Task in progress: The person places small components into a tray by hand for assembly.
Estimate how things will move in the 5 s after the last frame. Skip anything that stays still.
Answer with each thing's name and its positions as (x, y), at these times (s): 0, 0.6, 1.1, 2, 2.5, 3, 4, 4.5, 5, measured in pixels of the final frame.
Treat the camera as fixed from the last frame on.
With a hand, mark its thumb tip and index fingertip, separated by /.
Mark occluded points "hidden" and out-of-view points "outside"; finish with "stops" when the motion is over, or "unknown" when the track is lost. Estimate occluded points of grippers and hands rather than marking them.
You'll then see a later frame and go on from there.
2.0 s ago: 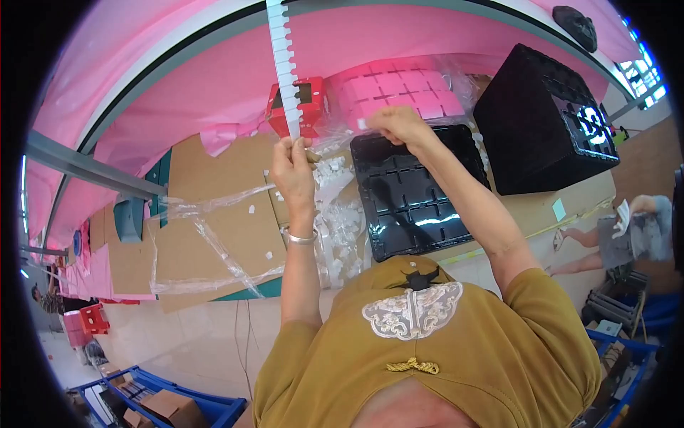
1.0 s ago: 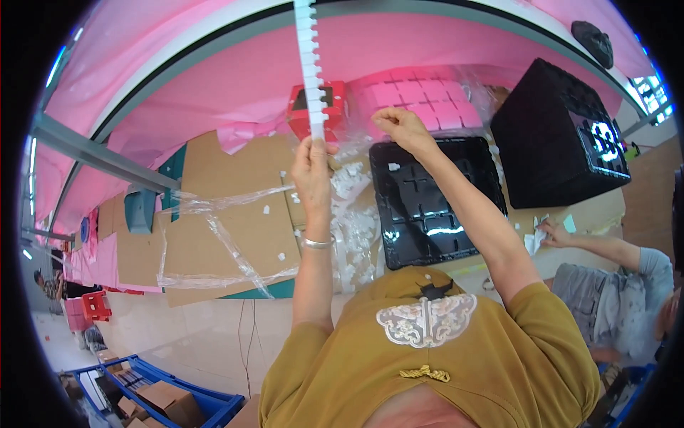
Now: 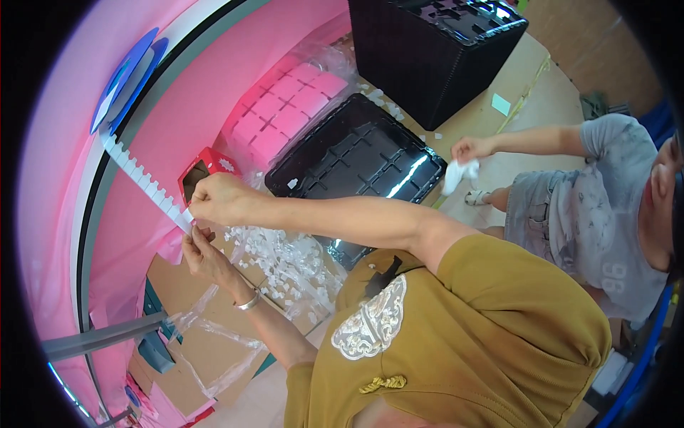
white strip of adhesive tabs: (150, 186) (144, 192) (139, 192) (141, 188) (149, 194) (139, 197) (144, 194) stops
small white adhesive tab: (188, 216) (355, 108) (360, 120) (356, 116) hidden hidden hidden hidden hidden
left hand: (194, 229)/(197, 226) (189, 245)/(190, 239) (189, 243)/(188, 237) (193, 240)/(196, 235) (192, 242)/(194, 235) (188, 246)/(185, 233) (192, 245)/(191, 234) (198, 233)/(199, 224) (191, 233)/(193, 219)
right hand: (196, 209)/(201, 209) (356, 106)/(358, 104) (360, 118)/(367, 110) (358, 118)/(361, 108) (239, 222)/(228, 215) (198, 246)/(182, 243) (371, 127)/(354, 128) (322, 127)/(308, 119) (181, 214)/(187, 210)

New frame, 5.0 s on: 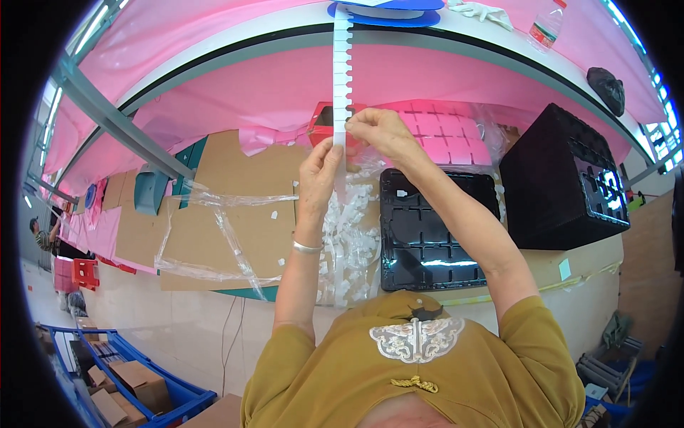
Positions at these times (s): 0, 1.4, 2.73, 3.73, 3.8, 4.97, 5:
white strip of adhesive tabs: (341, 86) (330, 114) (334, 85) (332, 86) (331, 86) (325, 86) (324, 87)
small white adhesive tab: (342, 125) (406, 268) stops
left hand: (341, 146)/(348, 139) (325, 132)/(331, 132) (312, 134)/(317, 136) (311, 140)/(311, 139) (310, 141)/(310, 140) (306, 152)/(306, 149) (304, 152)/(304, 149)
right hand: (347, 126)/(348, 129) (411, 242)/(414, 239) (495, 257)/(495, 257) (494, 264)/(491, 262) stops

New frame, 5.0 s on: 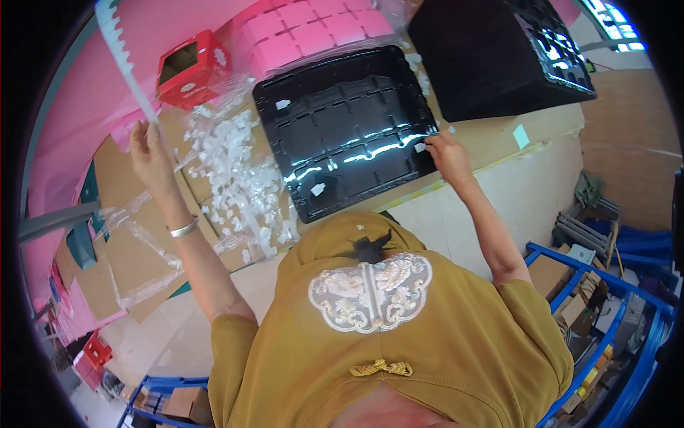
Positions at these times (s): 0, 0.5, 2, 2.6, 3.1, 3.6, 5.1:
white strip of adhesive tabs: (120, 56) (143, 27) stops
left hand: (149, 124)/(152, 118) (329, 189)/(325, 190) (279, 117)/(275, 118) (280, 106)/(273, 111) (280, 106)/(276, 111) (278, 109)/(272, 112) (421, 149)/(420, 145)
right hand: (430, 147)/(430, 142) (433, 147)/(433, 143) (454, 131)/(453, 129) stops

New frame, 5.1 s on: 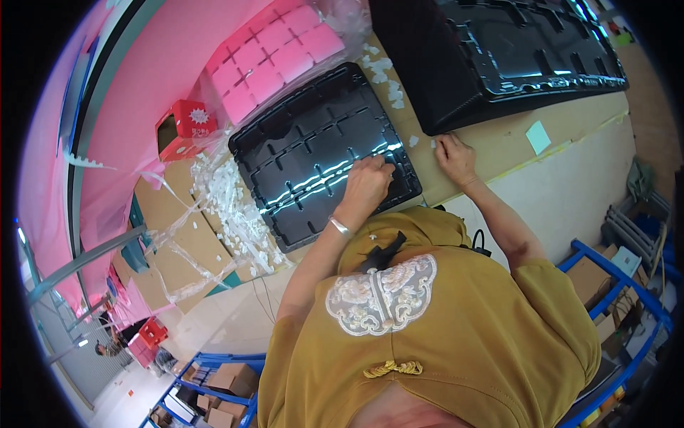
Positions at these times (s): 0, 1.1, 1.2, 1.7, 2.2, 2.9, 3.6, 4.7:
pink slotted liner sheet: (273, 59) (273, 59) (273, 59) (273, 59) (273, 59) (273, 59) (271, 59) (287, 89)
left hand: (390, 177)/(389, 172) (384, 180)/(378, 178) (381, 179)/(377, 177) (392, 177)/(380, 176) (308, 189)/(307, 187) (222, 142)/(218, 139) (235, 112)/(232, 115) (248, 164)/(260, 163)
right hand: (440, 143)/(440, 141) (440, 142)/(440, 141) (440, 142)/(440, 140) (439, 142)/(440, 141) (440, 142)/(440, 140) (363, 83)/(361, 74) (338, 38)/(345, 33) (370, 99)/(373, 102)

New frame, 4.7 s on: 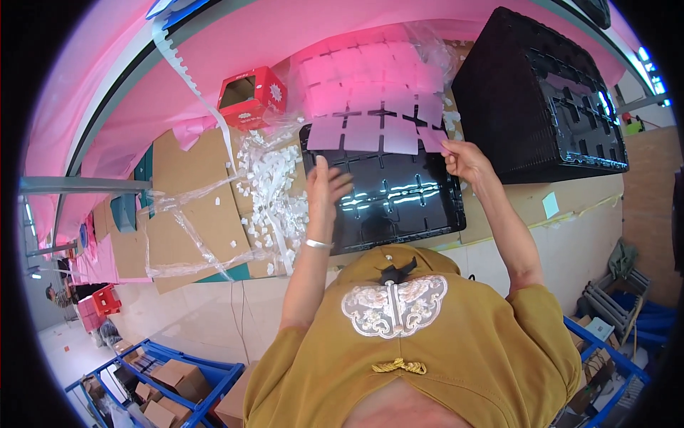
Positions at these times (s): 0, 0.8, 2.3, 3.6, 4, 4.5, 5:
pink slotted liner sheet: (374, 105) (376, 170) (380, 176) stops
left hand: (318, 156)/(324, 162) (321, 229)/(321, 233) (350, 231)/(361, 216) (339, 155)/(341, 148) (302, 168)/(301, 159) (301, 197)/(304, 190) (269, 212)/(269, 200)
right hand: (442, 140)/(442, 144) (441, 199)/(446, 200) (426, 210)/(411, 205) (408, 135)/(396, 130) (456, 146)/(452, 139) (456, 164)/(451, 159) (486, 161)/(475, 149)

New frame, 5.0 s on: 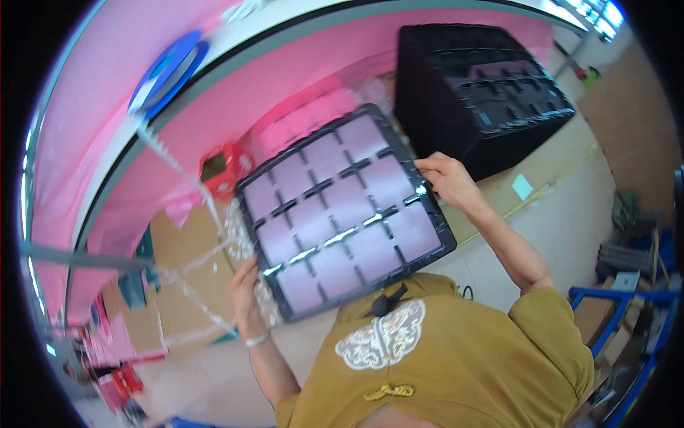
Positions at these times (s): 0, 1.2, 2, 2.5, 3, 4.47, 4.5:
black plastic tray: (340, 212) (481, 78) (466, 74) (475, 75) stops
pink slotted liner sheet: (340, 212) (480, 76) (465, 72) (475, 72) stops
left hand: (256, 268)/(255, 257) (388, 87)/(392, 72) (387, 87)/(389, 76) (389, 86)/(391, 74) (368, 103)/(363, 90) (245, 161)/(239, 151) (222, 173)/(216, 163)
right hand: (430, 170)/(417, 163) (543, 55)/(535, 59) (526, 52)/(523, 52) (528, 44)/(531, 47) (536, 63)/(531, 60) (581, 87)/(578, 71) (584, 87)/(582, 73)

